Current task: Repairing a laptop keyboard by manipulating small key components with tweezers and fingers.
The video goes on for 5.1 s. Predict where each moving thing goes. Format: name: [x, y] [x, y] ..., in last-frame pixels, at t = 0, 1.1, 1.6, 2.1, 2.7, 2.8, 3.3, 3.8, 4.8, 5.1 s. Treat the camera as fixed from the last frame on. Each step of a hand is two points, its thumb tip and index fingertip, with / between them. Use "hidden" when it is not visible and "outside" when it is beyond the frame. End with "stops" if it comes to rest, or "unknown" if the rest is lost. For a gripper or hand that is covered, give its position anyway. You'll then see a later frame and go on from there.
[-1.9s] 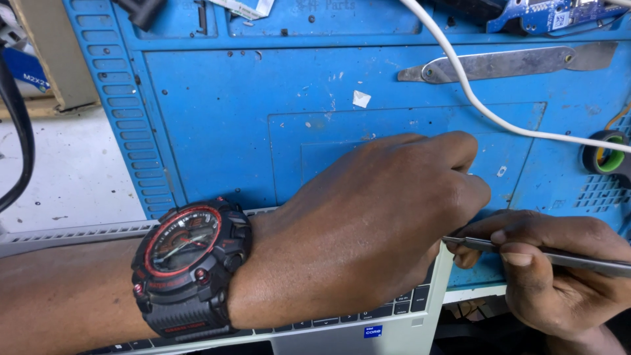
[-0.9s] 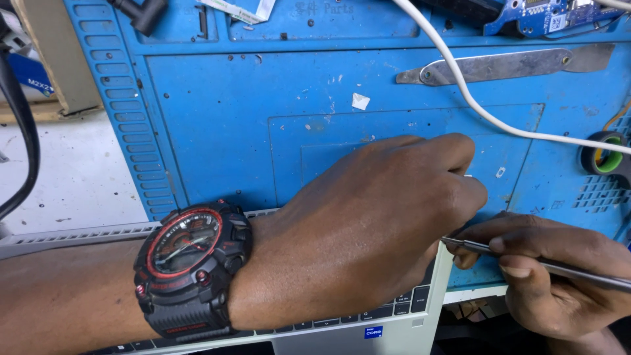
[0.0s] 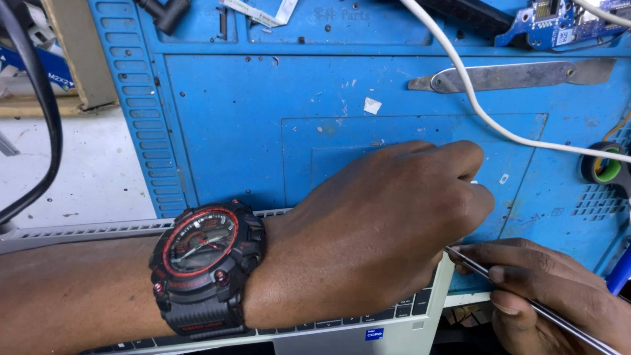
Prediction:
metal tweezers: [542, 311] [547, 305] [555, 289] [556, 270] [556, 273] [557, 274] [559, 278] [558, 280] stops
left hand: [430, 219]/[440, 241] [438, 212]/[446, 242] [442, 221]/[454, 243] [442, 220]/[456, 240] [447, 229]/[456, 241] [448, 232]/[455, 241] [461, 229]/[463, 237] [461, 230]/[466, 237] [448, 218]/[447, 235] [456, 221]/[455, 237]
right hand: [486, 284]/[471, 270] [493, 276]/[482, 275] [507, 268]/[502, 256] [513, 259]/[512, 241] [538, 268]/[524, 248] [541, 270]/[525, 254] [528, 277]/[516, 258] [526, 277]/[512, 259] [531, 282]/[515, 262] [530, 281]/[515, 261]

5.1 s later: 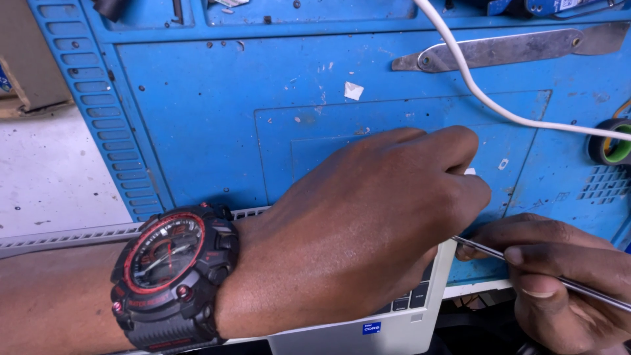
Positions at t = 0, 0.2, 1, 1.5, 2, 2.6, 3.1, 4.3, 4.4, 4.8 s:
metal tweezers: [556, 279] [552, 280] [551, 275] [554, 276] [554, 279] [552, 279] [550, 282] [539, 296] [536, 304] [526, 321]
left hand: [447, 217]/[445, 236] [437, 219]/[438, 236] [408, 215]/[425, 230] [406, 219]/[432, 231] [417, 208]/[434, 236] [406, 214]/[431, 231] [408, 215]/[434, 229] [401, 214]/[433, 232] [405, 211]/[434, 234] [402, 226]/[428, 233]
right hand: [528, 277]/[512, 255] [521, 280]/[507, 254] [522, 276]/[508, 253] [527, 273]/[516, 255] [518, 274]/[508, 253] [517, 277]/[509, 255] [518, 281]/[508, 260] [497, 287]/[493, 265] [487, 290]/[489, 268] [471, 304]/[466, 264]

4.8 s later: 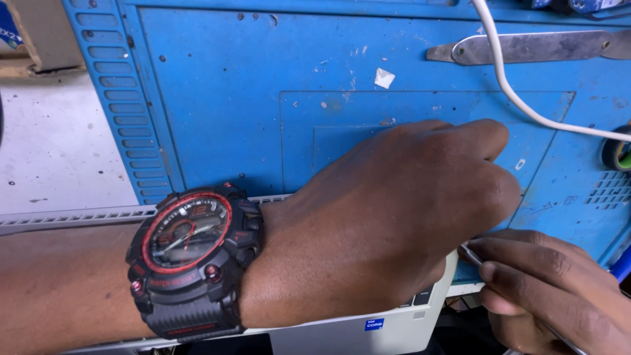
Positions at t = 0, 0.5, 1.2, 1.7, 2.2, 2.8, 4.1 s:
metal tweezers: [540, 320] [552, 302] [617, 273] [583, 317] [589, 281] outside [510, 315]
small white plastic key hinge clip: hidden hidden [462, 235] [462, 235] [458, 231] [512, 211] [501, 201]
left hand: [426, 222]/[458, 229] [425, 210]/[444, 228] [491, 331]/[469, 287] [445, 323]/[445, 264] [445, 311]/[441, 259] [461, 341]/[456, 273] [431, 311]/[434, 263]
right hand: [484, 303]/[481, 263] [524, 285]/[507, 269] [552, 259]/[532, 235] [524, 302]/[529, 261] [522, 256]/[533, 243] [599, 232]/[613, 231] [476, 280]/[485, 275]

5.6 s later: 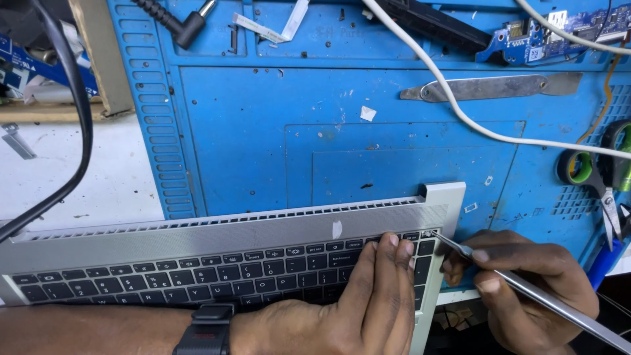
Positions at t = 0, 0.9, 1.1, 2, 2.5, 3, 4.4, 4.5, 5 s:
metal tweezers: [532, 291] [507, 313] [537, 307] [478, 310] [470, 302] [464, 291] [452, 288] stops
left hand: [402, 299]/[406, 258] [409, 299]/[403, 273] [400, 302]/[404, 261] [406, 285]/[409, 259] [408, 280]/[410, 259] [400, 269]/[413, 258] stops
right hand: [481, 273]/[487, 258] [459, 302]/[455, 278] [472, 280]/[473, 260] [455, 279]/[449, 266] [452, 284]/[451, 262] [445, 298]/[451, 262] [445, 298]/[439, 267] stops

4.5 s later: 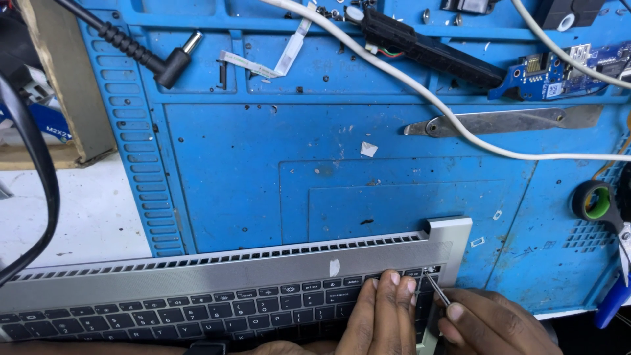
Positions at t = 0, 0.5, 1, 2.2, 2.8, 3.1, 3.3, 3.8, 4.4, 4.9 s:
metal tweezers: [458, 318] [457, 318] [457, 317] [475, 340] [494, 341] [510, 342] [543, 336] [536, 341] [526, 332] [530, 328]
left hand: [398, 310]/[414, 293] [397, 309]/[413, 295] [401, 310]/[412, 295] [404, 316]/[410, 298] [404, 323]/[408, 301] [403, 323]/[410, 303] [402, 329]/[406, 300] [401, 332]/[402, 301] [399, 324]/[401, 297] [398, 319]/[407, 294]
right hand: [444, 329]/[446, 297] [442, 333]/[447, 299] [441, 327]/[446, 297] [459, 336]/[462, 306] [464, 311]/[457, 299] [471, 326]/[469, 301] [487, 310]/[493, 294] [483, 312]/[489, 304] [485, 314]/[482, 300] [502, 307]/[469, 281]

